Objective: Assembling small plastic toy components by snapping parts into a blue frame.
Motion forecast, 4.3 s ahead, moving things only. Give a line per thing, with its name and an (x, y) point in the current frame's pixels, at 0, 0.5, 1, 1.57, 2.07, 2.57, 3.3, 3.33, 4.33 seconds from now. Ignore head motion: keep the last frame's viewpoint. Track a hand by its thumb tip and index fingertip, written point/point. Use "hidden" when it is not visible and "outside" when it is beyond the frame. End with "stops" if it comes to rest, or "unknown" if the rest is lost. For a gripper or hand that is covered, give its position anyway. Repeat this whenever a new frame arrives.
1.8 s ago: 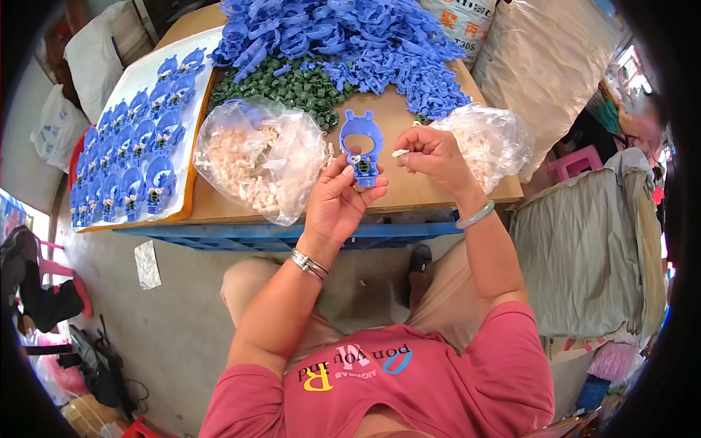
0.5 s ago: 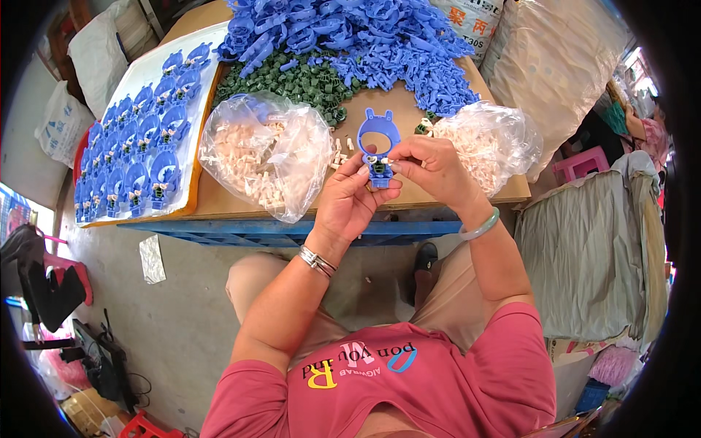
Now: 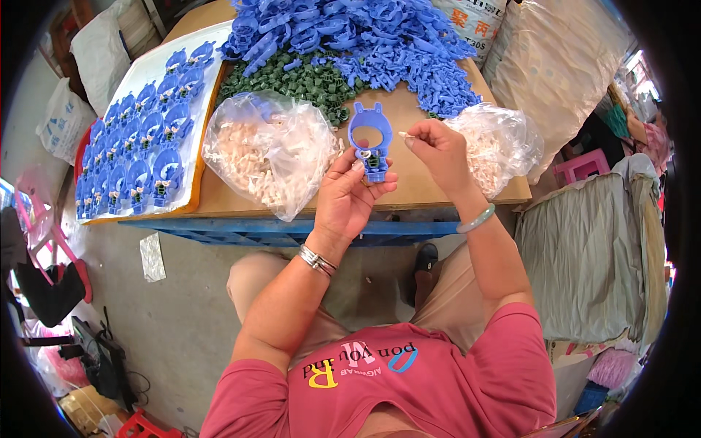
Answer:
blue bunny-shaped toy frame: (372, 146) (387, 161) (378, 152) (373, 150) (372, 151) (379, 152) (381, 152) (380, 152) (372, 149)
small beige plastic piece: hidden hidden hidden (421, 181) (419, 182) (399, 154) (391, 162) (390, 162) (401, 137)
left hand: (361, 162)/(367, 142) (371, 177)/(385, 156) (365, 167)/(375, 148) (360, 166)/(369, 146) (360, 165)/(368, 147) (368, 167)/(376, 149) stops
right hand: (409, 141)/(410, 137) (377, 149)/(376, 148) (439, 138)/(439, 141) (432, 158)/(429, 153) (427, 183)/(428, 182) (407, 153)/(403, 147) (398, 164)/(403, 160) (398, 166)/(403, 161) (409, 143)/(409, 141)

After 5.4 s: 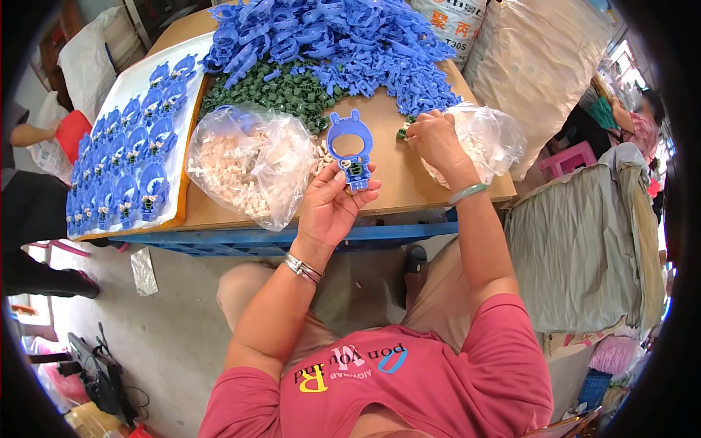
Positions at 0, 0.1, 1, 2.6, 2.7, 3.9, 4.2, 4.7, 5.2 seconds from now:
blue bunny-shaped toy frame: (352, 154) (351, 155) (354, 154) (329, 144) (332, 145) (342, 149) (344, 149) (355, 152) (359, 153)
small beige plastic piece: hidden hidden hidden hidden hidden (390, 155) (391, 152) (373, 158) (374, 162)
left hand: (343, 172)/(354, 154) (343, 173)/(353, 154) (345, 172)/(354, 157) (323, 164)/(333, 148) (325, 164)/(334, 149) (335, 166)/(344, 151) (338, 166)/(346, 152) (348, 169)/(356, 157) (351, 170)/(359, 158)
right hand: (416, 137)/(412, 139) (413, 137)/(411, 137) (398, 146)/(394, 142) (375, 146)/(376, 145) (398, 125)/(396, 126) (399, 153)/(393, 152) (397, 151)/(394, 147) (381, 160)/(382, 153) (380, 169)/(389, 162)

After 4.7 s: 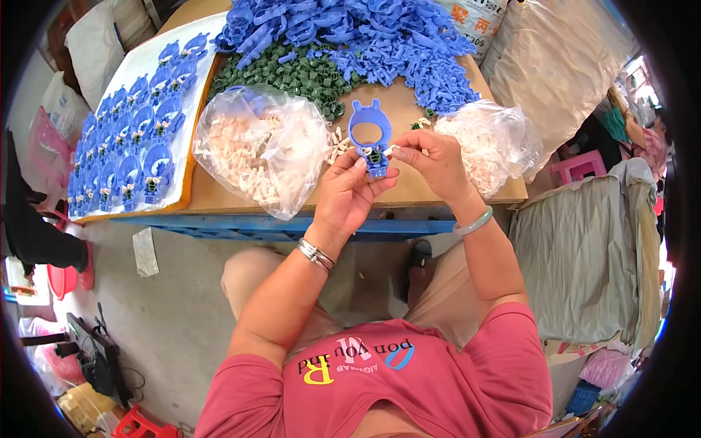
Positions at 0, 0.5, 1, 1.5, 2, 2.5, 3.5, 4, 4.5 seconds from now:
blue bunny-shaped toy frame: (371, 142) (376, 143) (379, 146) (378, 145) (340, 125) (318, 116) (356, 134) (369, 142) (369, 142)
small beige plastic piece: (390, 150) (391, 154) (387, 158) (386, 160) (379, 153) (362, 150) (398, 138) (382, 146) (379, 148)
left hand: (363, 159)/(371, 148) (366, 161)/(375, 149) (369, 162)/(380, 150) (366, 162)/(377, 148) (333, 144)/(342, 128) (311, 138)/(321, 120) (346, 152)/(357, 138) (360, 160)/(367, 146) (361, 160)/(367, 146)
right hand: (398, 152)/(399, 145) (397, 162)/(407, 155) (395, 168)/(401, 158) (395, 169)/(395, 155) (385, 156)/(385, 151) (368, 152)/(369, 148) (406, 136)/(402, 126) (395, 151)/(394, 144) (391, 152)/(388, 146)

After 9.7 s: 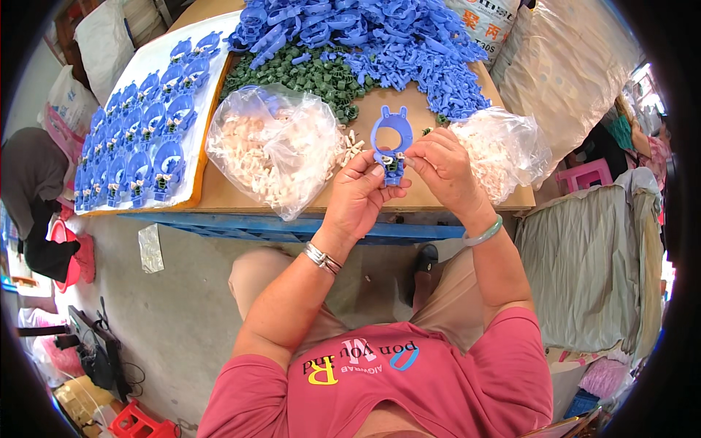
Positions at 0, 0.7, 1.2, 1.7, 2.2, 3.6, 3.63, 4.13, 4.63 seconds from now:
left hand: (380, 165)/(390, 152) (381, 166)/(387, 145) (382, 167)/(389, 146) (385, 172)/(391, 151) (379, 168)/(390, 152) (378, 168)/(386, 146) (379, 168)/(385, 145) (386, 176)/(380, 141) (386, 177)/(376, 141)
right hand: (413, 158)/(414, 156) (414, 161)/(416, 159) (413, 161)/(415, 159) (410, 165)/(413, 162) (408, 157)/(416, 124) (408, 160)/(402, 131) (407, 163)/(402, 131) (400, 173)/(405, 137) (399, 173)/(412, 134)

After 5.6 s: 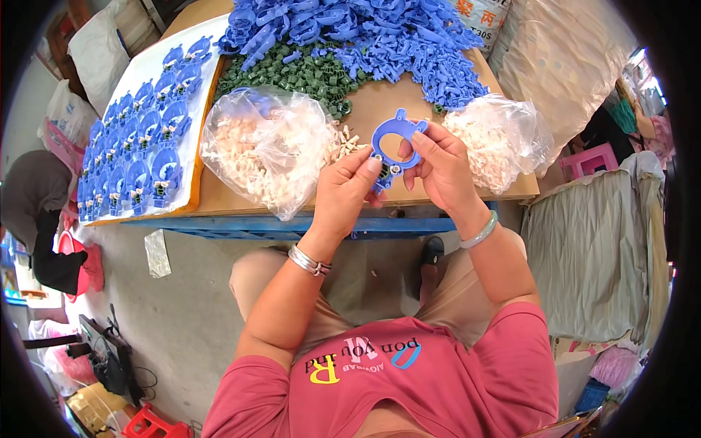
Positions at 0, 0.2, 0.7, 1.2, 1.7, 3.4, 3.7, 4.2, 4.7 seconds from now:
blue bunny-shaped toy frame: (394, 153) (399, 143) (402, 144) (384, 141) (377, 137) (380, 145) (385, 145) (383, 142) (379, 142)
left hand: (379, 165)/(379, 150) (391, 182)/(385, 148) (386, 179)/(392, 157) (364, 157)/(366, 142) (360, 153)/(364, 140) (366, 157)/(371, 146) (369, 160)/(373, 148) stops
right hand: (419, 134)/(403, 127) (423, 127)/(414, 133) (416, 131)/(411, 135) (409, 92)/(407, 86) (397, 72)/(399, 71) (403, 149)/(395, 142) (404, 156)/(396, 148) (403, 156)/(401, 141) (397, 156)/(396, 137)

